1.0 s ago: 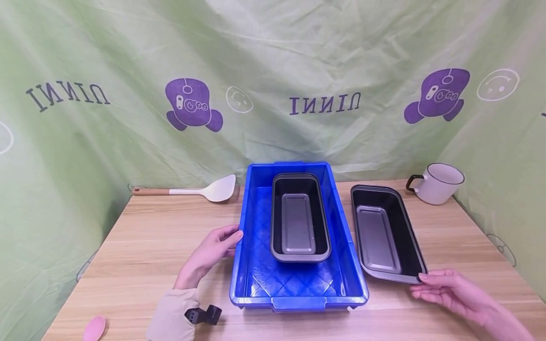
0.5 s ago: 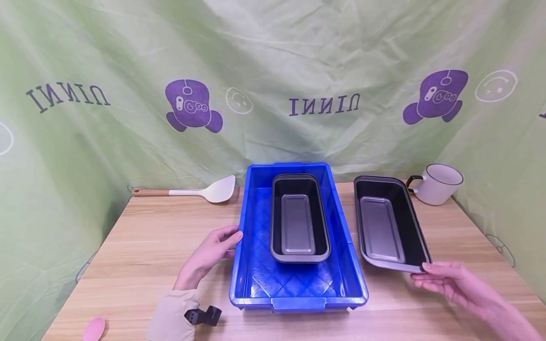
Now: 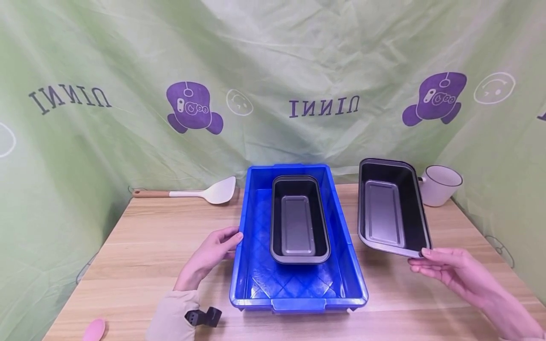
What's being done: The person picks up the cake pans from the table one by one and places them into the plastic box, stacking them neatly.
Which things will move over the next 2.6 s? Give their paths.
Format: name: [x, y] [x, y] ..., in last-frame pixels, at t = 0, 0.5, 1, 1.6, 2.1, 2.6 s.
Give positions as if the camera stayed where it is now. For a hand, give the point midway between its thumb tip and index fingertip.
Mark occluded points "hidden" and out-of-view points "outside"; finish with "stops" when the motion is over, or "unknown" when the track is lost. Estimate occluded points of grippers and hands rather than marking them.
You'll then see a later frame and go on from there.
dark metal loaf cake pan: [392, 207] [381, 201] [353, 191] [323, 191] [307, 205] [301, 211]
right hand: [424, 258] [415, 251] [388, 239] [354, 235] [335, 242] [326, 246]

